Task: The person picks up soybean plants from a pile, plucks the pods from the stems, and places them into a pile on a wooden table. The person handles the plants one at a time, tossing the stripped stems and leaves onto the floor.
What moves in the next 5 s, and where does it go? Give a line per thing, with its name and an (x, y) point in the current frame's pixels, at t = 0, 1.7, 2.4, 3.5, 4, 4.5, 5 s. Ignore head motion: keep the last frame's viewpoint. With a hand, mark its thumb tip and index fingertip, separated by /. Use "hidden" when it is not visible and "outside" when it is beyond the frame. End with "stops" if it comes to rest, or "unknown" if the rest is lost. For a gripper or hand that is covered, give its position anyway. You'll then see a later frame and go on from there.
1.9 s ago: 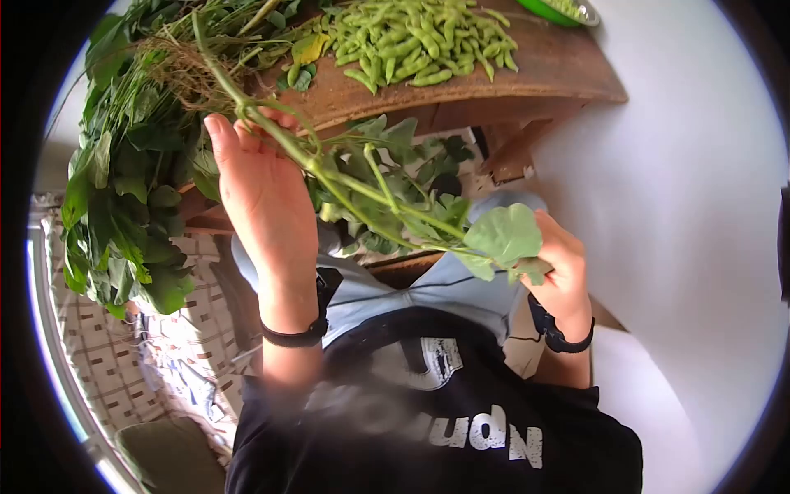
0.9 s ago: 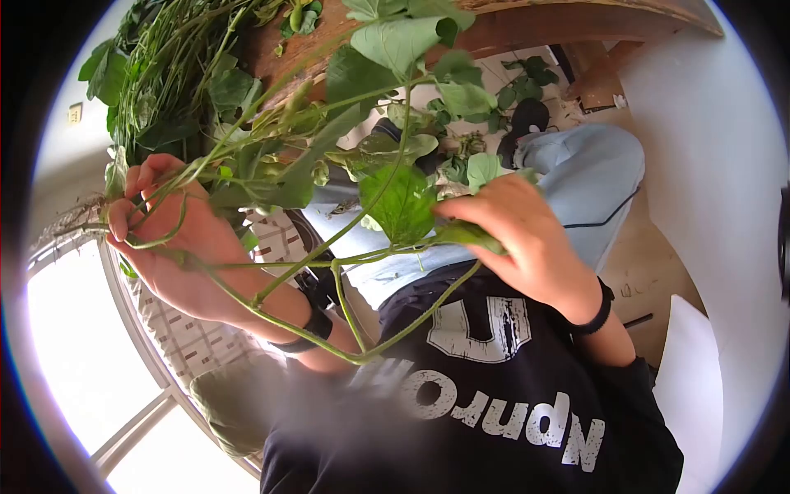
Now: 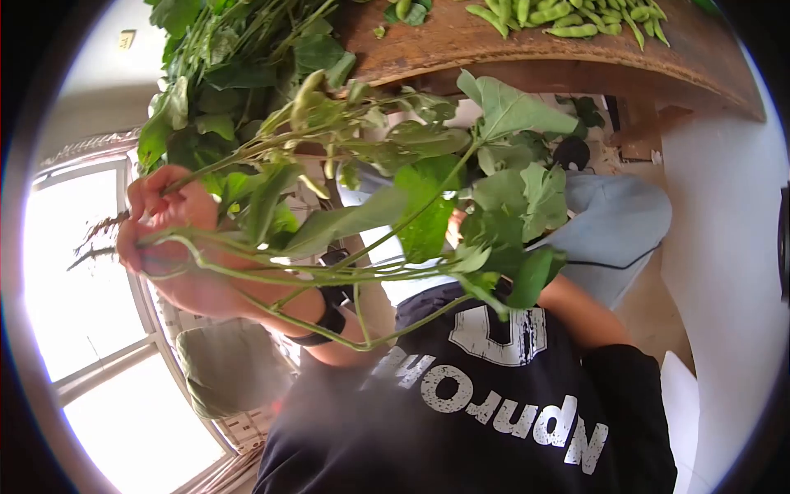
leafy soybean stem with long green stalks: (358, 257) (63, 204) hidden hidden hidden hidden hidden
soybean plant with brown roots and wilted leaves: (290, 130) (339, 136) (328, 165) (457, 117) (380, 149) (374, 162) (356, 152)
left hand: (112, 248)/(128, 249) (361, 137)/(387, 130) (283, 154)/(307, 131) (317, 48)/(352, 6) (194, 121)/(202, 130) (184, 133)/(208, 137) (212, 113)/(223, 120)

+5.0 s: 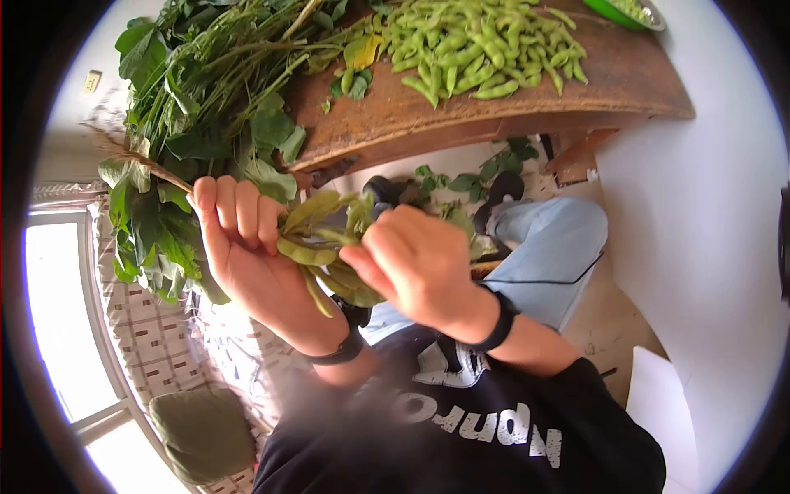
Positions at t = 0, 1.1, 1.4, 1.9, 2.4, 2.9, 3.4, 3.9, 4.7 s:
soybean plant with brown roots and wilted leaves: (321, 232) (274, 311) (284, 323) (278, 298) (196, 264) (286, 266) (305, 275) (321, 272) (235, 228)
green soybean pod: hidden hidden hidden hidden hidden hidden (345, 257) (348, 235) (441, 386)
left hand: (196, 197)/(209, 205) (124, 287)/(134, 313) (136, 284)/(145, 316) (132, 264)/(150, 298) (90, 290)/(99, 298) (144, 251)/(158, 243) (161, 255)/(184, 224) (175, 255)/(219, 224) (116, 244)/(137, 251)
right hand: (348, 248)/(384, 249) (397, 262)/(374, 221) (369, 309)/(346, 302) (348, 310)/(372, 290) (509, 335)/(526, 304) (341, 322)/(371, 251) (361, 266)/(368, 264) (366, 194)/(383, 270) (442, 411)/(459, 362)

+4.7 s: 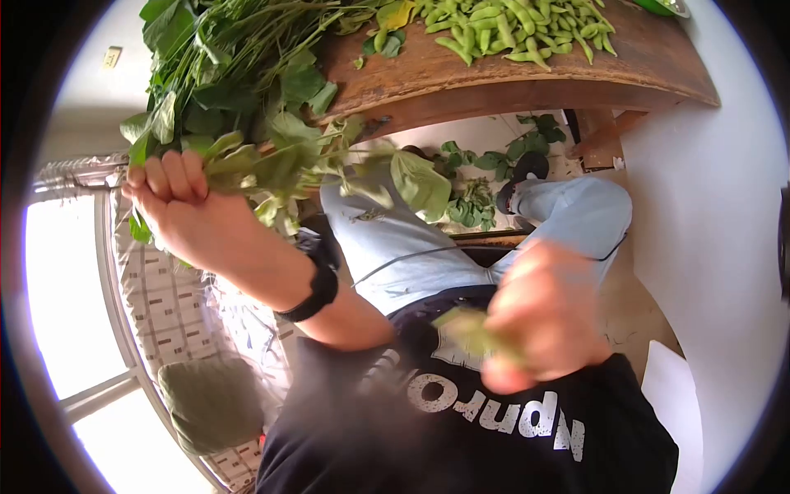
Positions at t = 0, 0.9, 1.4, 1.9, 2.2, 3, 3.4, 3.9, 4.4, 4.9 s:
soybean plant with brown roots and wilted leaves: (259, 167) (264, 162) (181, 156) (237, 238) (248, 250) (230, 189) (264, 209) (250, 218) (281, 204) (238, 198)
left hand: (132, 179)/(154, 185) (121, 190)/(121, 146) unknown
right hand: (477, 357)/(495, 307) (438, 219)/(455, 202) (430, 251)/(421, 181) (331, 255)/(359, 226) (312, 285)/(333, 278) (384, 96)/(427, 52) (310, 227)/(311, 218) outside (349, 246)/(357, 239) outside

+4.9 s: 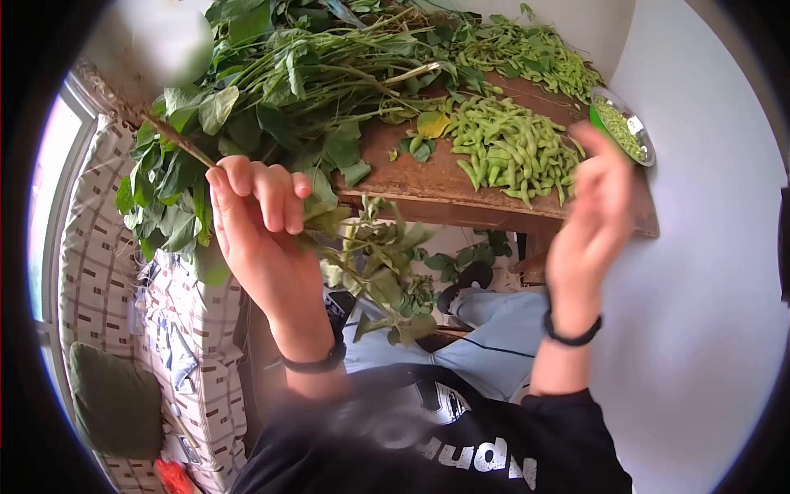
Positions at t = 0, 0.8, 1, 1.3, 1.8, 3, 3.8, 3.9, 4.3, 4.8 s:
soybean plant with brown roots and wilted leaves: (339, 241) (298, 239) (348, 252) (345, 252) (300, 232) (328, 274) (316, 285) (314, 286) (305, 277) (322, 292)
green soybean pod: hidden (465, 390) (651, 73) hidden hidden hidden hidden hidden hidden hidden
left hand: (206, 171)/(244, 186) (195, 191)/(214, 204) (231, 187)/(256, 206) (272, 183)/(304, 209) (189, 187)/(217, 203) (264, 181)/(318, 188) (201, 191)/(248, 203) (209, 186)/(256, 201) (199, 183)/(228, 194) (194, 233)/(244, 242)
right hand: (564, 180)/(574, 140) (486, 379)/(485, 376) (657, 207)/(669, 191) (358, 282)/(367, 246) (462, 413)/(469, 401) (377, 277)/(382, 266) (382, 323)/(393, 285) (378, 320)/(390, 298) (492, 452)/(495, 434) (384, 300)/(393, 290)

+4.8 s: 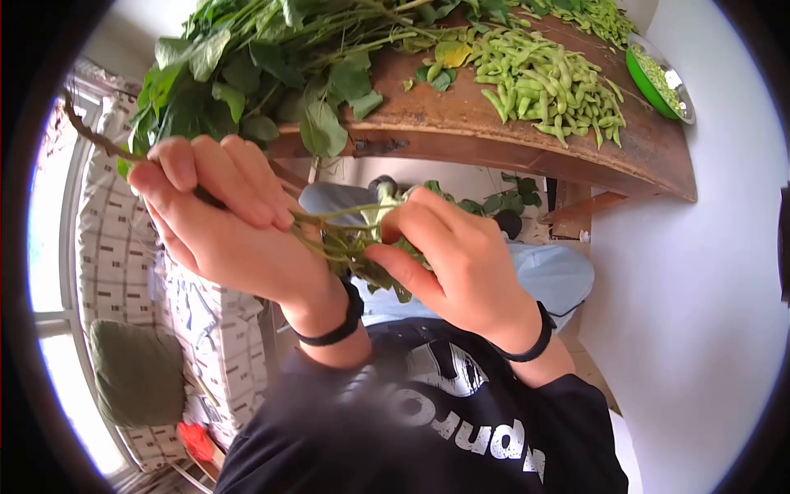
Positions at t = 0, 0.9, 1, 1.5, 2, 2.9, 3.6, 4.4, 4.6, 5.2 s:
soybean plant with brown roots and wilted leaves: (333, 237) (273, 231) (259, 237) (249, 246) (116, 157) (168, 139) (168, 139) (168, 139) (168, 139) hidden
left hand: (143, 170)/(194, 172) (146, 174)/(151, 184) (147, 183)/(147, 198) (134, 187)/(138, 215) unknown
right hand: (388, 242)/(399, 229) (440, 345)/(460, 342) (533, 406)/(557, 400) (504, 169)/(507, 152) (650, 189)/(639, 181) outside outside unknown

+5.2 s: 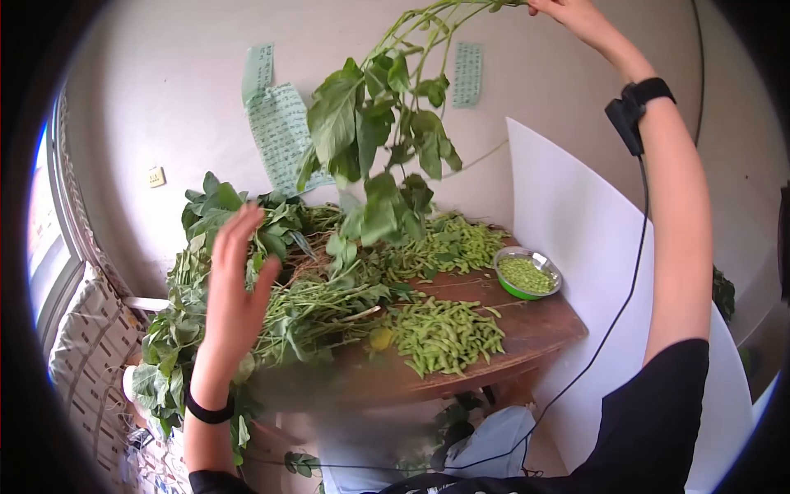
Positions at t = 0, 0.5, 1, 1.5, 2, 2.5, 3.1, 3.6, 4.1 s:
soybean plant with cut green stem: (389, 93) (541, 381) (485, 413) (447, 406) (440, 404) (418, 416) (402, 417) (408, 419) (411, 424)
green soybean pod: hidden hidden hidden (468, 381) (451, 379) (434, 398) (471, 404) hidden hidden
left hand: (268, 267)/(260, 216) (555, 324)/(557, 289) (478, 409)/(481, 395) (445, 401)/(439, 386) (441, 367)/(452, 358) (389, 369)/(405, 380) (357, 371)/(374, 370) (372, 385)/(395, 380) (381, 394)/(403, 388)
right hand: (535, 1)/(535, 11) (638, 302)/(636, 286) (542, 383)/(527, 383) (453, 387)/(462, 370) (442, 386)/(441, 376) (443, 405)/(451, 398) (477, 410)/(473, 405) (422, 403)/(418, 396) (415, 419)/(413, 407)

